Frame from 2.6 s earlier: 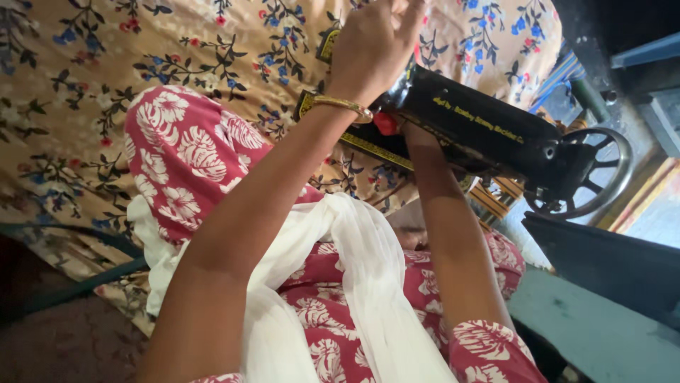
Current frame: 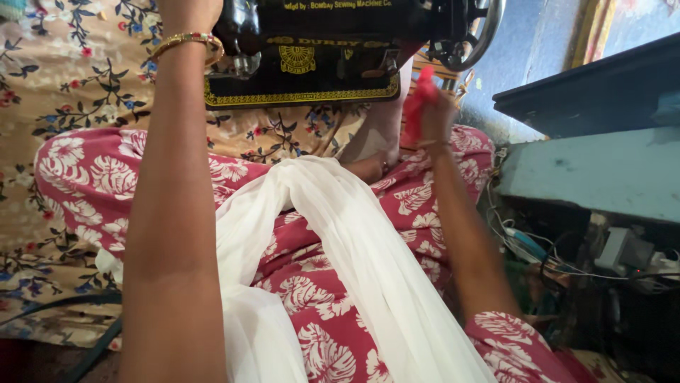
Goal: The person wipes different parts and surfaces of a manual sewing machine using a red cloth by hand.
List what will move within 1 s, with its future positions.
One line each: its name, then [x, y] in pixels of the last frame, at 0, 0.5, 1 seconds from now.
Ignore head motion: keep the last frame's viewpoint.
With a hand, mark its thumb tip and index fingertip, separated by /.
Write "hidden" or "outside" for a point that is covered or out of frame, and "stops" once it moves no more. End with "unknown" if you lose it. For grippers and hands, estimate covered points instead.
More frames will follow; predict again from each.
red cloth: [419, 104] [382, 84] [404, 64]
right hand: [426, 93]/[422, 81] [414, 70]/[413, 63] [395, 71]/[391, 67]

